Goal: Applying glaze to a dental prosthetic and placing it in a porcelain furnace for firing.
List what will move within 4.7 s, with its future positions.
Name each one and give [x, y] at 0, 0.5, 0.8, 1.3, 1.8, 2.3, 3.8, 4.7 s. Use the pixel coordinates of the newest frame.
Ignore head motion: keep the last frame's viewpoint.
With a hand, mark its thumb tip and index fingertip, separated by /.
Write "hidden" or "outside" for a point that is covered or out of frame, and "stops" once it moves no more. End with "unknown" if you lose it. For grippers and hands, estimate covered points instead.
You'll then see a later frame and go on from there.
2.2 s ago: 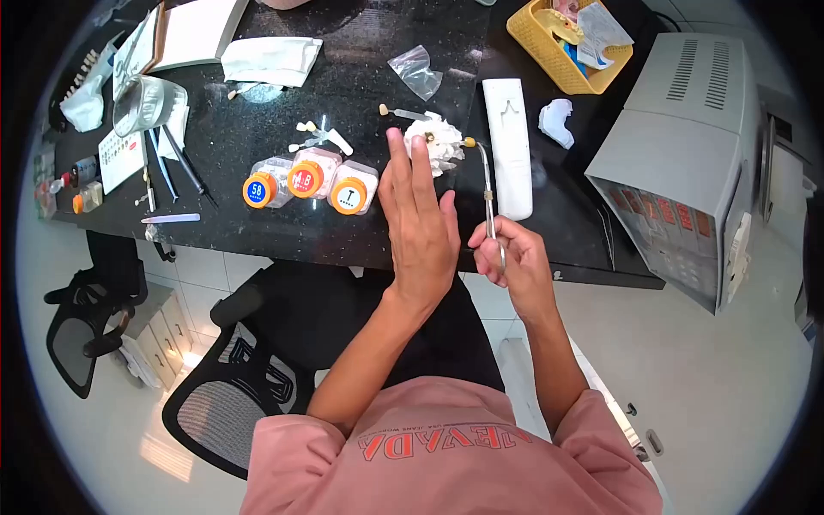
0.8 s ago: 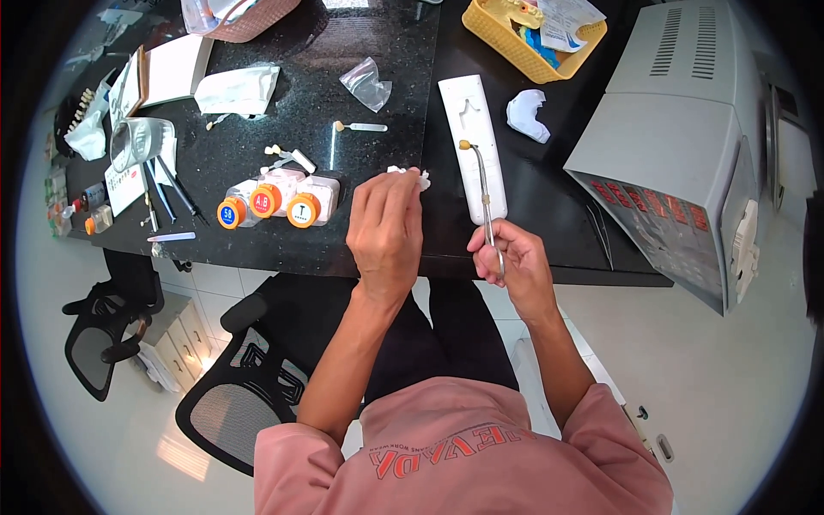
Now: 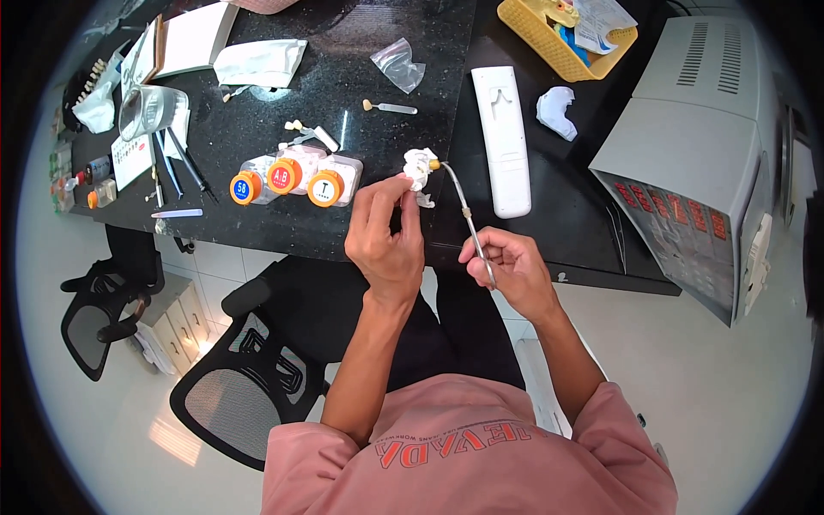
metal locking forceps: [469, 218] [459, 219] [457, 221] [455, 218] [454, 215] [461, 213] [469, 195] [463, 188]
small yellow dental crown: [435, 165] [421, 169] hidden hidden hidden hidden [438, 149] [426, 129]
folded rectangular white tissue: [260, 63] [260, 63] [260, 63] [260, 63] [260, 63] [260, 63] [260, 63] [313, 49]
left hand: [405, 192]/[407, 182] [402, 194]/[397, 184] [411, 188]/[404, 175] [411, 203]/[409, 172] [415, 189]/[414, 175] [420, 180]/[412, 160] [415, 194]/[406, 161] [307, 59]/[286, 40]
right hand: [465, 263]/[467, 263] [454, 266]/[462, 263] [454, 267]/[463, 259] [456, 267]/[461, 259] [449, 266]/[463, 256] [464, 261]/[472, 251] [462, 239]/[462, 236] [454, 239]/[451, 240]

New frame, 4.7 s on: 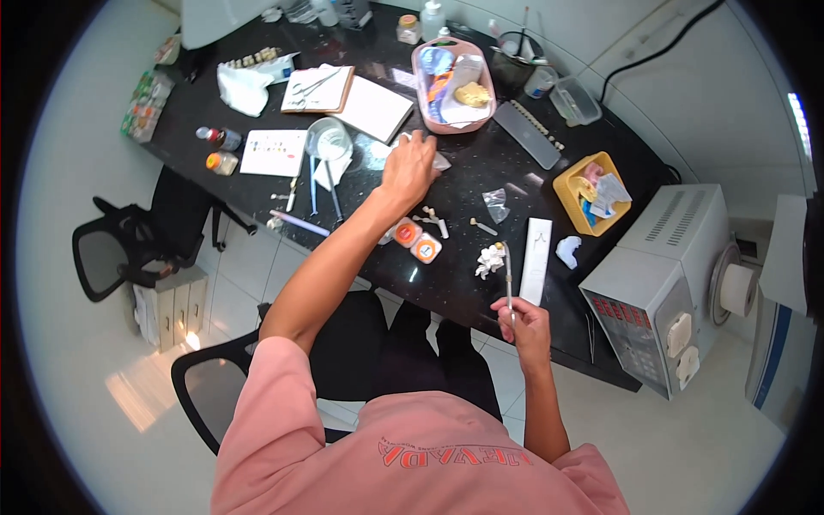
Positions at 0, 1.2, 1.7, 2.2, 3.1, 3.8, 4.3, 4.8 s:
metal locking forceps: [509, 282] [528, 305] [533, 310] [529, 296] [526, 310] [525, 328] [518, 323] [512, 322]
small yellow dental crown: [498, 245] [520, 268] [527, 272] [524, 271] [517, 267] [516, 294] [506, 287] [499, 288]
folded rectangular white tissue: [435, 160] [456, 269] [472, 206] [458, 157] stops
white tissue sheet: [245, 88] [245, 88] [245, 88] [246, 81] [288, 256] [447, 290] [442, 286] [457, 277]
left hand: [434, 168]/[427, 149] [453, 288]/[464, 270] [476, 248]/[479, 203] [273, 93]/[251, 89] [295, 270]/[265, 252] [451, 293]/[443, 279] [420, 309]/[447, 294] [449, 284]/[460, 276]
right hand: [497, 308]/[493, 309] [518, 329]/[510, 329] [523, 332]/[516, 332] [519, 316]/[511, 320] [509, 337]/[506, 332] [514, 355]/[511, 352] [512, 346]/[505, 345] [504, 347]/[500, 347]

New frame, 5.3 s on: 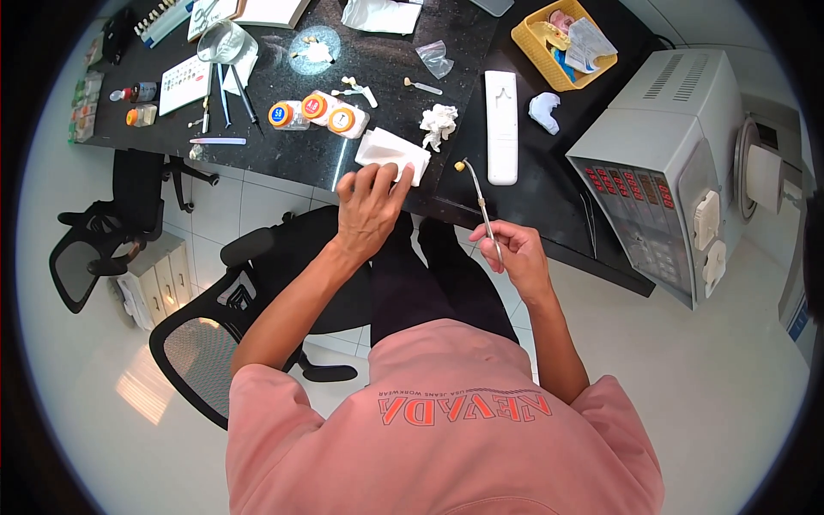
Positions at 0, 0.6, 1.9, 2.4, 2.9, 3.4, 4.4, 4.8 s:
metal locking forceps: [483, 206] [484, 209] [426, 195] [423, 196] [426, 196] [434, 194] [440, 193] [463, 181]
small yellow dental crown: [460, 166] [462, 169] [407, 167] [406, 165] hidden hidden hidden hidden
white tissue sheet: [393, 156] [409, 195] [397, 164] [402, 160] [411, 156] [421, 155] stops
left hand: [395, 191]/[403, 169] [398, 217]/[418, 198] [391, 188]/[391, 167] [389, 177]/[393, 163] [408, 171]/[403, 162] [409, 175]/[411, 166] [408, 177]/[405, 172] [404, 178]/[402, 174]
right hand: [478, 239]/[473, 241] [480, 242]/[475, 242] [434, 228]/[435, 229] [423, 230]/[423, 230] [421, 232]/[420, 230] [421, 241]/[419, 234] [422, 247]/[424, 237] [438, 231]/[436, 226]

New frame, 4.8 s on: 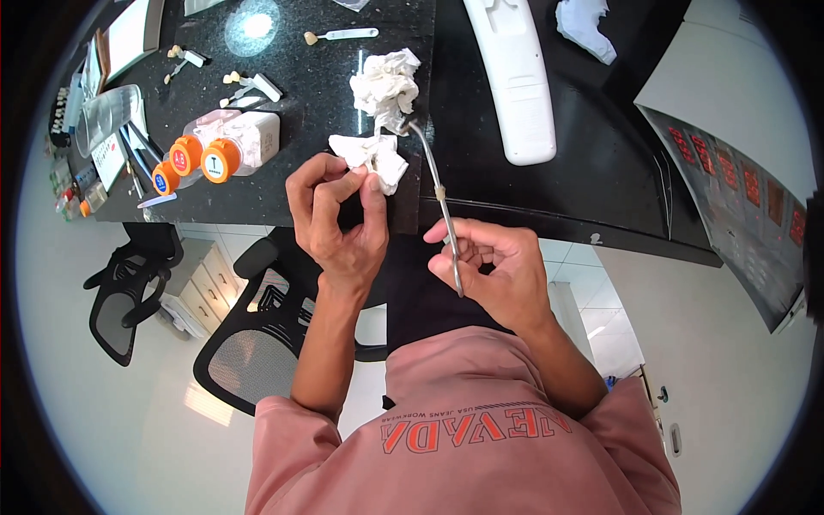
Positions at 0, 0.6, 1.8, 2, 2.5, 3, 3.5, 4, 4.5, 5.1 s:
metal locking forceps: [443, 201] [384, 152] [573, 131] [576, 142] stops
small yellow dental crown: hidden [359, 160] [359, 143] [359, 143] [359, 143] [364, 142] [403, 114] hidden hidden hidden
white tissue sheet: [371, 157] [325, 158] [324, 171] [343, 161] [338, 166] [328, 172] [343, 156] [336, 157] [327, 176] [332, 164]
long metal tweezers: [666, 196] [666, 196] [666, 196] [667, 187] [564, 191] [411, 163] [494, 187] hidden hidden [668, 308]
left hand: [371, 176]/[362, 175] [354, 175]/[333, 170] [348, 162]/[331, 149] [353, 155]/[332, 142] [358, 156]/[336, 140] [357, 159]/[336, 142] [351, 154]/[333, 141] [341, 145]/[322, 140] [336, 155]/[306, 132] [329, 152]/[302, 136]
right hand: [431, 259]/[432, 241] [407, 203]/[428, 211] [568, 175]/[595, 160] [606, 185]/[626, 171] [596, 216]/[595, 196] [467, 169]/[451, 145] [531, 203]/[529, 174] unknown

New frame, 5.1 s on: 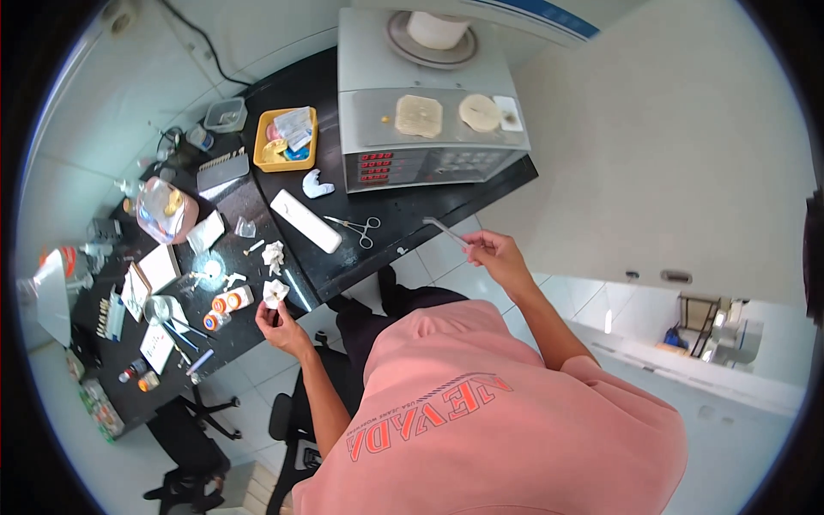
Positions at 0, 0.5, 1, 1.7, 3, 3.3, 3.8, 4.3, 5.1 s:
long metal tweezers: [449, 232] [470, 182] [453, 169] [453, 164] [472, 118] [472, 80] [471, 55] [467, 48] [470, 61]
round ceramic firing tray: [480, 112] [480, 112] [480, 112] [481, 112] [482, 52] [473, 25] [456, 8] stops
left hand: [278, 303]/[264, 302] [277, 311]/[254, 312] [277, 323]/[258, 322] [278, 324]/[260, 323] [283, 323]/[268, 321] [285, 326]/[270, 323] stops
right hand: [467, 248]/[462, 241] [467, 191]/[458, 188] [449, 174]/[446, 174] [450, 168]/[447, 168] [475, 116]/[473, 115] [478, 80]/[475, 77] [480, 56]/[474, 56] [477, 49]/[471, 49] [485, 58]/[479, 58]

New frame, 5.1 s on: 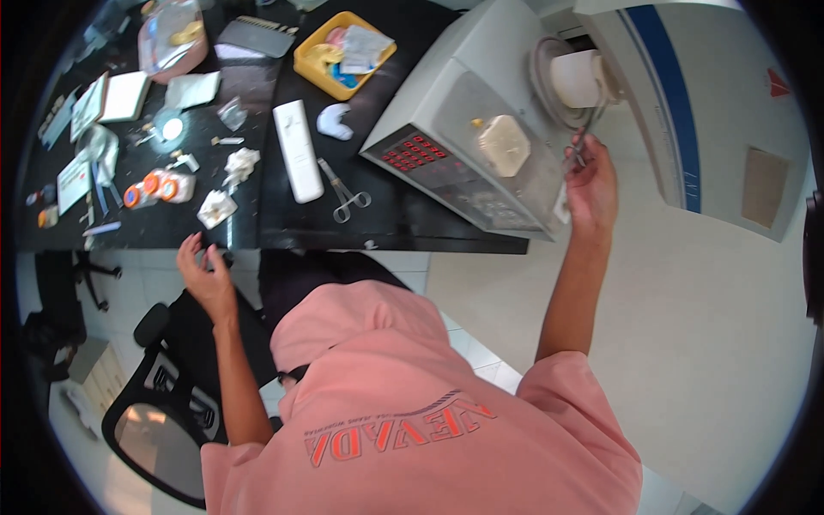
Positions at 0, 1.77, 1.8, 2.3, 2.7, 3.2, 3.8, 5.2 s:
long metal tweezers: [583, 135] [363, 220] stops
left hand: [212, 245]/[199, 232] [246, 301]/[255, 287] [247, 301]/[257, 286] [237, 293]/[245, 291] [257, 282]/[265, 281] [272, 249]/[274, 237] [206, 215]/[189, 205] [210, 217]/[196, 207]
right hand: [594, 142]/[588, 137] [489, 229]/[514, 238] [491, 225]/[517, 237] [497, 212]/[526, 225] [497, 218]/[521, 228] [482, 197]/[502, 196] [475, 187]/[495, 184] [475, 186]/[501, 180]

